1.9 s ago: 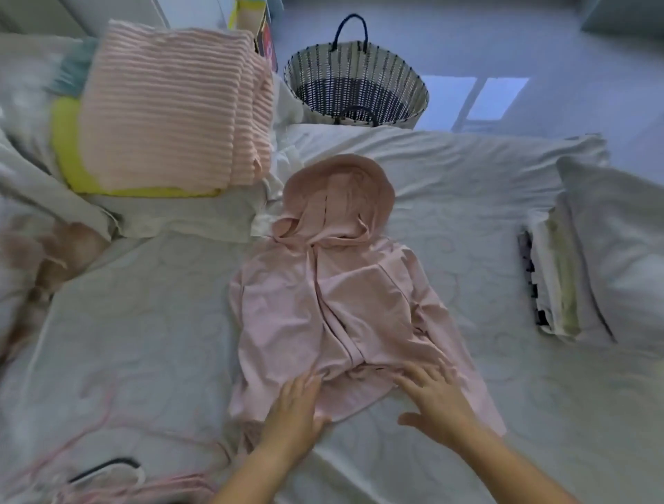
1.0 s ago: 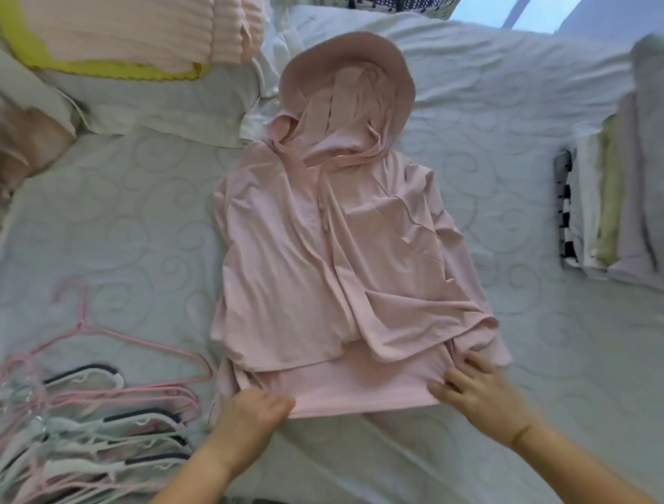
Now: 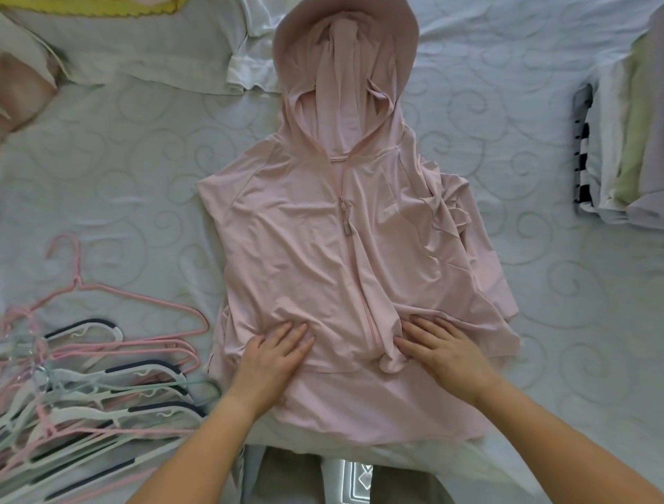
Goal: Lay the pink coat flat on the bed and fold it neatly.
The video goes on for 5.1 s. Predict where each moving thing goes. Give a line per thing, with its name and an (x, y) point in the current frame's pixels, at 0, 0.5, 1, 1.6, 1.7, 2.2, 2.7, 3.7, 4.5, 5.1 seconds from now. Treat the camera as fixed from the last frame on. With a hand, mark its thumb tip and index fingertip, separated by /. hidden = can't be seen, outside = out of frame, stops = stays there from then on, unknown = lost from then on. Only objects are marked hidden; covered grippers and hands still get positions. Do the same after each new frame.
pink hooded coat: (348, 255) (348, 254) (345, 264) (345, 249) (343, 245) (343, 238) (342, 227) (342, 241) (399, 247) (425, 243)
left hand: (291, 365)/(308, 340) (263, 373)/(271, 373) (279, 392)/(267, 390) (350, 294)/(326, 232) (353, 295)/(328, 230) (352, 296)/(324, 229) (356, 332)/(330, 250) (406, 330)/(378, 258) (553, 324)/(531, 246) (593, 242)/(576, 250)
right hand: (416, 357)/(398, 340) (436, 360)/(414, 347) (403, 374)/(400, 375) (351, 270)/(357, 268) (357, 257)/(357, 259) (360, 228)/(357, 222) (355, 80)/(358, 92) (526, 308)/(532, 320) (596, 265)/(602, 267) (608, 294)/(594, 260)

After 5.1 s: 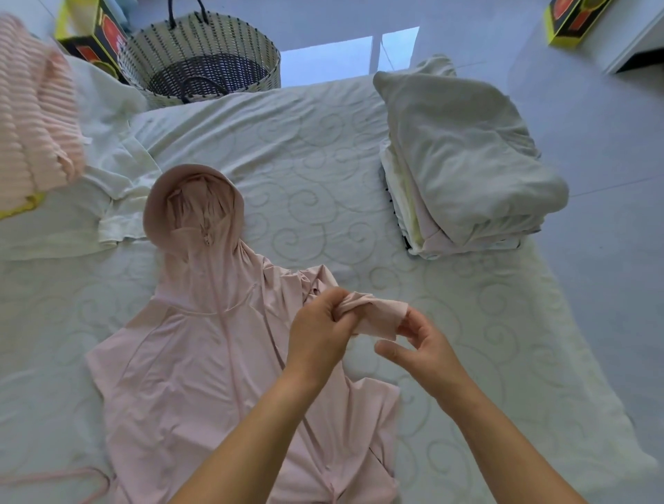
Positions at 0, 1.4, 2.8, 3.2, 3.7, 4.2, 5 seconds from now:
pink hooded coat: (228, 353) (250, 345) (199, 354) (215, 352) (240, 363) (226, 363) (157, 391)
left hand: (362, 305)/(356, 313) (470, 302)/(445, 260) (140, 247)/(141, 255) (158, 298)/(159, 319) (121, 391)/(109, 385) (122, 437)/(114, 424) outside
right hand: (374, 346)/(379, 313) (551, 207)/(552, 216) (432, 258)/(433, 248) (381, 313)/(383, 303) (302, 383)/(308, 376) (177, 412)/(186, 399) (133, 439)/(129, 418)

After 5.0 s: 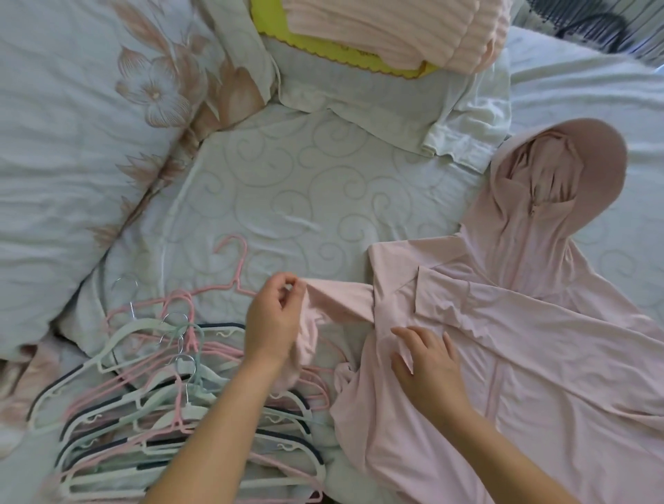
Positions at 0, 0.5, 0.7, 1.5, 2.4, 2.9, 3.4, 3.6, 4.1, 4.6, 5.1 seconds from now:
pink hooded coat: (500, 353) (484, 346) (470, 331) (426, 301) (449, 314) (531, 346) (513, 344) (509, 344) (497, 352) (491, 350) (504, 357)
left hand: (301, 281)/(304, 286) (222, 245)/(207, 225) (204, 269)/(184, 262) (180, 236)/(176, 239) (149, 157)/(145, 171) (407, 187)/(446, 220) (448, 282)/(427, 264) (446, 309)/(426, 284) (381, 393)/(363, 342) (363, 409)/(349, 385) (358, 426)/(347, 418)
right hand: (396, 356)/(394, 333) (396, 316)/(393, 294) (387, 303)/(384, 283) (383, 300)/(378, 272) (336, 294)/(354, 270) (458, 228)/(452, 244) (611, 327)/(610, 331) outside (622, 451)/(660, 438) outside outside

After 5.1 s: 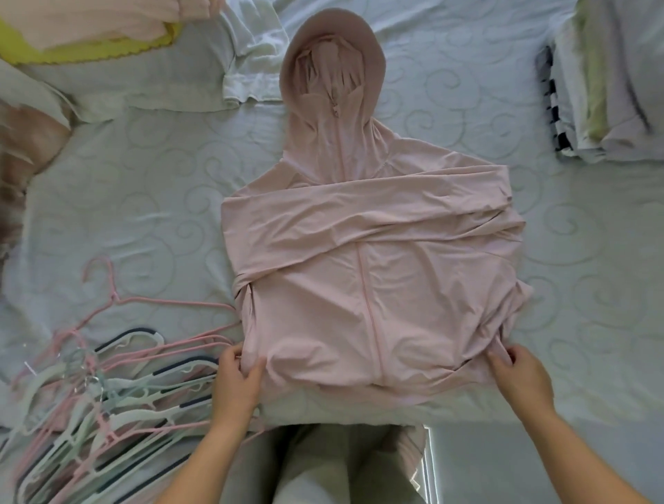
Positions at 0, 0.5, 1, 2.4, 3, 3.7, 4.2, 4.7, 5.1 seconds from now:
left hand: (261, 356)/(249, 355) (237, 376)/(228, 369) (419, 385)/(407, 351) (370, 446)/(386, 435) (245, 376)/(229, 354) (237, 368)/(239, 379) (177, 396)/(169, 440) (298, 442)/(303, 385) (298, 395)/(288, 396)
right hand: (491, 347)/(500, 365) (525, 333)/(531, 334) (546, 306)/(545, 309) (562, 361)/(574, 363) (346, 406)/(345, 383) (328, 360)/(329, 360) (324, 411)/(322, 402) (393, 413)/(382, 376) (443, 435)/(429, 411)

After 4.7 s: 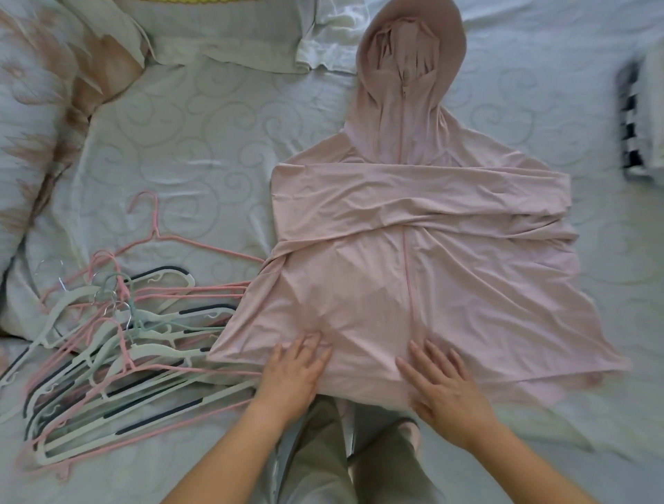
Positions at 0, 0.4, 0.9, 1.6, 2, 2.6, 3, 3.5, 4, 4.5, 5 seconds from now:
pink hooded coat: (407, 229) (407, 232) (407, 216) (399, 185) (400, 180) (414, 179) (411, 256) (410, 267) (414, 275) (414, 270) (417, 268)
left hand: (310, 408)/(324, 353) (323, 358)/(311, 359) (341, 130)/(337, 109) (345, 76)/(368, 47) (358, 77)/(351, 62) (359, 82)/(366, 86) (360, 232)/(368, 236) (376, 244)/(380, 221) (285, 352)/(273, 287) (250, 348)/(243, 318) (256, 357)/(277, 345)
right hand: (413, 399)/(405, 361) (464, 429)/(450, 404) (483, 194)/(493, 169) (475, 72)/(460, 51) (454, 67)/(462, 61) (486, 99)/(478, 91) (483, 242)/(478, 239) (445, 239)/(435, 213) (556, 304)/(567, 283) (577, 354)/(609, 305) (577, 362)/(556, 343)

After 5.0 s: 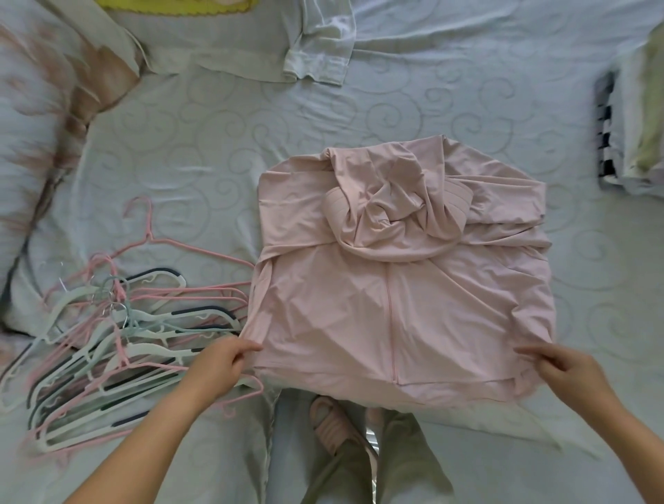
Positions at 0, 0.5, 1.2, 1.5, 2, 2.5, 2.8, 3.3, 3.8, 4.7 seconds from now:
pink hooded coat: (396, 272) (397, 264) (410, 198) (406, 195) (407, 193) (399, 191) (396, 205) (389, 196) (397, 189) (413, 189)
left hand: (240, 356)/(260, 345) (268, 315)/(294, 293) (293, 146)/(275, 137) (364, 240)/(371, 217) (361, 161)/(357, 171) (379, 172)/(377, 166) (342, 190)/(334, 181) (247, 199)/(247, 212) (287, 192)/(281, 207) (327, 152)/(321, 150)
right hand: (542, 364)/(518, 347) (531, 312)/(509, 303) (503, 145)/(517, 133) (441, 242)/(426, 213) (439, 213)/(438, 218) (434, 142)/(439, 131) (388, 208)/(395, 203) (383, 188)/(391, 174) (377, 139)/(391, 129) (458, 170)/(456, 147)

